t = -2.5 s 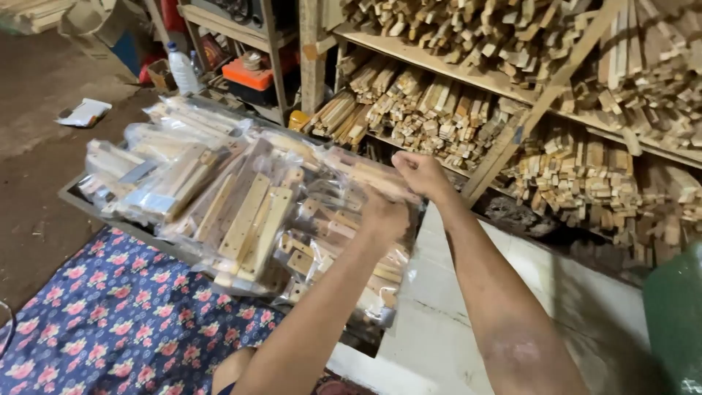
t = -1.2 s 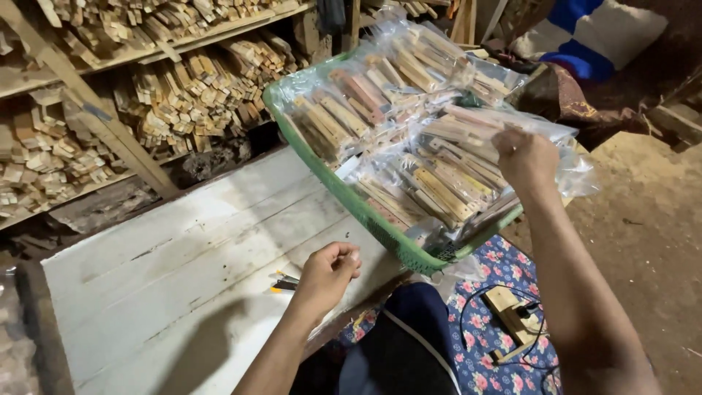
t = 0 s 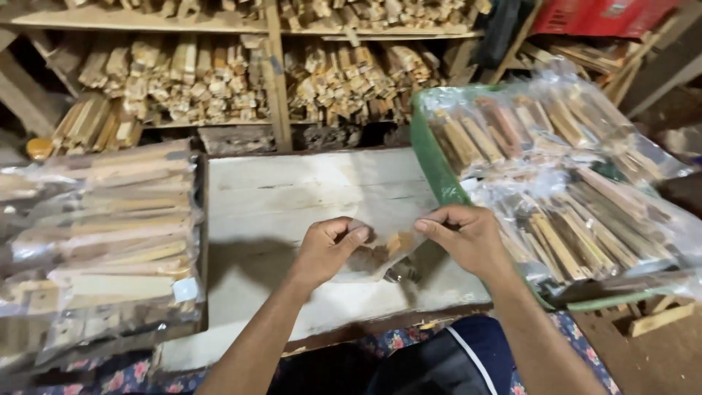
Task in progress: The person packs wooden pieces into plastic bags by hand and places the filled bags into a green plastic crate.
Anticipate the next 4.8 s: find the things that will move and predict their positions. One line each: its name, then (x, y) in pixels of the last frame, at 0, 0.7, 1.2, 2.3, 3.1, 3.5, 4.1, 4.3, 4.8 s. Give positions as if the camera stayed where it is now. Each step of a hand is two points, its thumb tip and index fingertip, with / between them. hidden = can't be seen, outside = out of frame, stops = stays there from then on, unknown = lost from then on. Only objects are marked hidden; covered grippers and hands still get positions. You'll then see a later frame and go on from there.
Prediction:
clear bag of pale wooden slats: (384, 244) (377, 249) (378, 248) (377, 256) (371, 263) (367, 269) (371, 270) (377, 267) (365, 249)
left hand: (367, 229)/(370, 237) (365, 219)/(367, 215) (365, 222)/(365, 214) (377, 236)/(389, 240) (378, 240)/(381, 248) (381, 241)/(379, 230) (386, 245)/(369, 229) (393, 254)/(387, 235) (364, 213)/(368, 215)
right hand: (417, 225)/(420, 225) (407, 223)/(407, 216) (418, 226)/(409, 233) (399, 235)/(396, 235) (390, 256)/(391, 266) (381, 254)/(382, 250) (382, 255)/(389, 246) (383, 242)/(388, 238) (376, 257)/(377, 239)

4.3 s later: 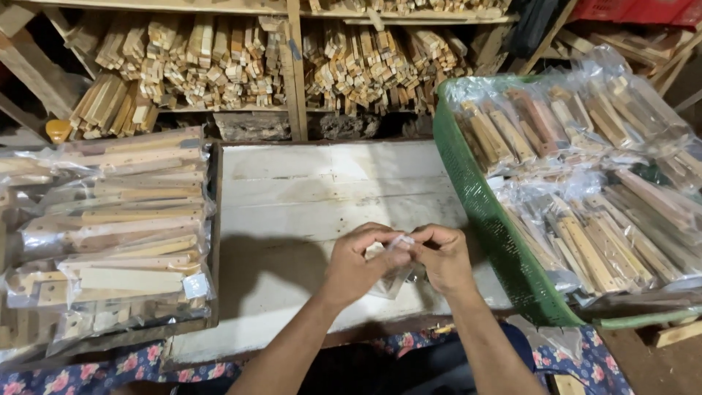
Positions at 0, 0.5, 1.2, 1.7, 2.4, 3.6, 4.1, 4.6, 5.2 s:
clear bag of pale wooden slats: (393, 269) (382, 251) (386, 262) (385, 263) (380, 250) (151, 175) outside outside outside
small yellow and black stapler: hidden hidden (404, 235) (412, 239) (420, 215) hidden hidden hidden (386, 272)
left hand: (411, 257)/(404, 237) (382, 212)/(386, 215) (391, 224)/(390, 221) (397, 230)/(401, 224) (387, 260)/(375, 241) (77, 151)/(82, 156) outside outside outside
right hand: (399, 243)/(405, 238) (390, 256)/(392, 237) (400, 245)/(405, 218) (410, 247)/(406, 221) (417, 224)/(412, 229) (195, 165)/(241, 154) (96, 242)/(114, 253) outside (31, 212)/(18, 193)

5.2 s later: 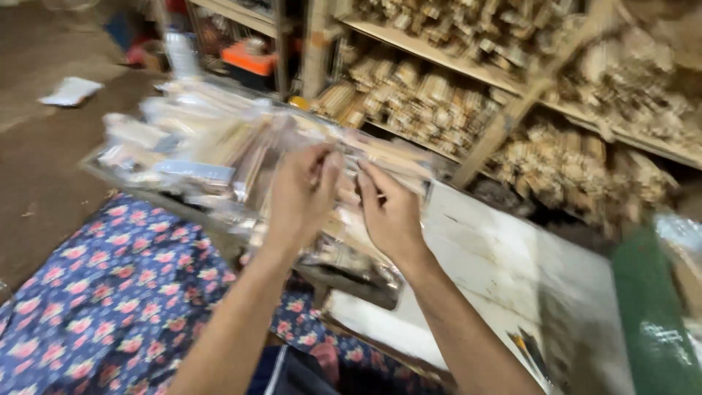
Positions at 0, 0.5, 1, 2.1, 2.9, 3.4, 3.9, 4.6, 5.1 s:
clear bag of reddish wooden slats: outside outside outside outside (566, 313) (517, 302) (525, 315) (514, 318) (515, 317)
left hand: (339, 161)/(338, 149) (591, 308)/(583, 302) outside outside (534, 273)/(541, 286) (489, 257)/(495, 254) (495, 294)/(484, 297) (489, 280)/(503, 277) (493, 285)/(491, 272)
right hand: (367, 175)/(361, 159) (568, 343)/(573, 323) outside outside (573, 345)/(573, 301) (516, 306)/(520, 287) (544, 289)/(537, 290) (530, 302)/(530, 295) (568, 300)/(562, 268)

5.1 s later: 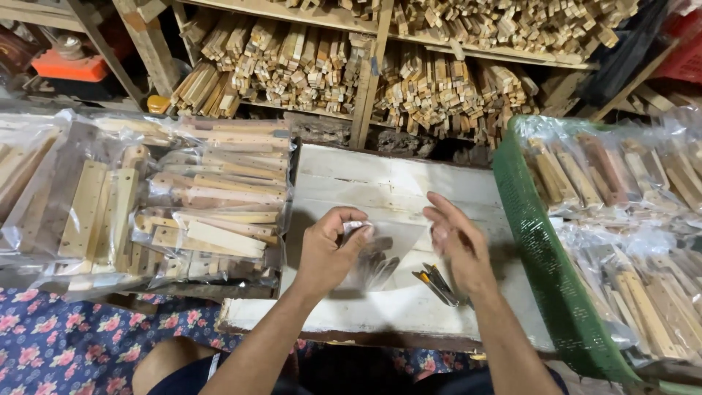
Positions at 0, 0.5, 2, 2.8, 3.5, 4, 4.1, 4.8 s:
clear bag of reddish wooden slats: (375, 257) (366, 268) (361, 276) (378, 277) (444, 267) (455, 265) (453, 265) (446, 274)
small yellow and black stapler: (435, 285) hidden hidden hidden (483, 261) (467, 272) (465, 262) (461, 264)
left hand: (370, 231)/(366, 220) (379, 249)/(386, 261) (384, 250)/(388, 224) (386, 248)/(387, 249) (441, 237)/(446, 232) (445, 248)/(455, 245) (442, 244)/(450, 241) (436, 244)/(455, 249)
right hand: (439, 222)/(431, 193) (391, 238)/(386, 237) (371, 259)/(378, 234) (391, 254)/(393, 249) (473, 263)/(479, 251) (454, 258)/(461, 265) (454, 258)/(461, 258) (454, 273)/(463, 242)

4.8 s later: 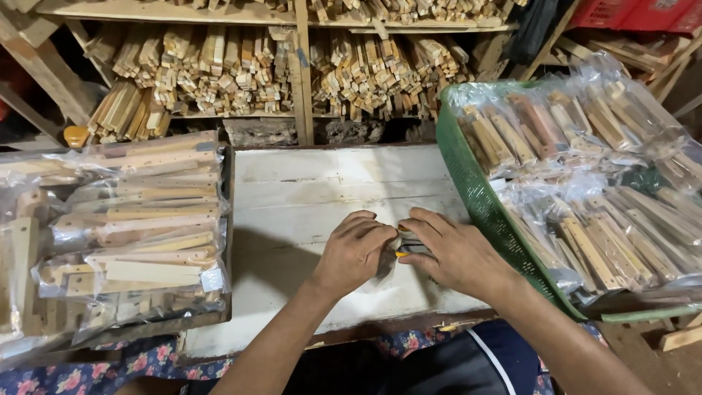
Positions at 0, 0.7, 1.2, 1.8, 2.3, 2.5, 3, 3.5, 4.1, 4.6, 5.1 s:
clear bag of reddish wooden slats: (386, 263) (360, 261) (325, 256) (138, 190) (107, 169) (126, 188) stops
clear bag of yellow and tan wooden slats: (585, 250) (585, 250) (585, 250) (585, 250) (585, 250) (585, 250) (585, 250) (580, 253) (602, 239) (634, 229) (400, 269)
small yellow and black stapler: (407, 247) (407, 235) (406, 260) hidden hidden hidden (407, 279) stops
left hand: (379, 233)/(398, 233) (402, 277)/(376, 202) (349, 233)/(328, 245) (153, 184)/(156, 191) (131, 181)/(129, 197) (236, 168)/(235, 168) (534, 230)/(537, 218) (577, 281)/(568, 263) (613, 226)/(572, 217) (608, 225)/(597, 225) (383, 236)/(390, 241)
right hand: (401, 258)/(405, 225) (407, 241)/(407, 226) (415, 271)/(406, 248) (251, 174)/(257, 173) (217, 167)/(221, 164) (291, 175)/(290, 169) (578, 247)/(580, 236) (583, 277)/(610, 272) (572, 284)/(590, 275) (656, 189)/(653, 183) (433, 220)/(420, 218)

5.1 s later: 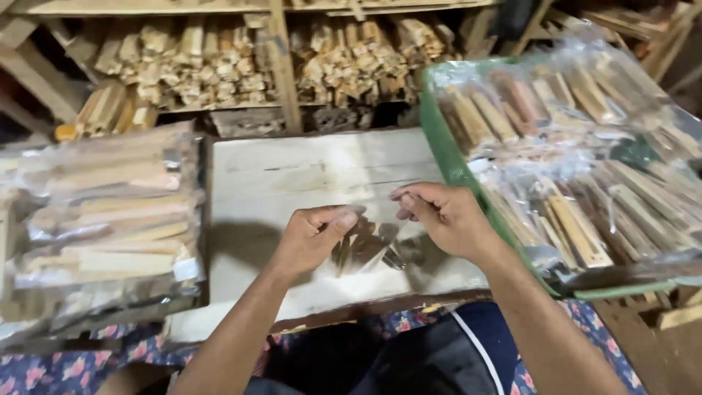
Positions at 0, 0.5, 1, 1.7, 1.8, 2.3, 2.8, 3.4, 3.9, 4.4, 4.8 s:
clear bag of yellow and tan wooden slats: (364, 244) (327, 245) (334, 246) (340, 251) (345, 252) (337, 258) (345, 258) (327, 276) (347, 268) (344, 258) (349, 246)
small yellow and black stapler: (393, 259) (393, 259) (393, 259) (393, 259) (393, 259) (393, 259) (393, 259) hidden hidden hidden (394, 233)
left hand: (353, 214)/(362, 219) (328, 221)/(327, 213) (312, 226)/(330, 220) (343, 230)/(349, 224) (338, 232)/(350, 231) (349, 232)/(357, 234) (343, 229)/(353, 224) (353, 252)/(355, 224) (361, 255)/(348, 236) (337, 224)/(342, 222) (341, 225)/(345, 219)
right hand: (403, 197)/(391, 197) (370, 221)/(368, 213) (388, 219)/(375, 222) (381, 224)/(377, 219) (385, 225)/(377, 229) (366, 223)/(373, 222) (379, 224)/(373, 222) (344, 257)/(346, 210) (352, 237)/(357, 233) (372, 249)/(383, 234) (383, 237)/(390, 229)

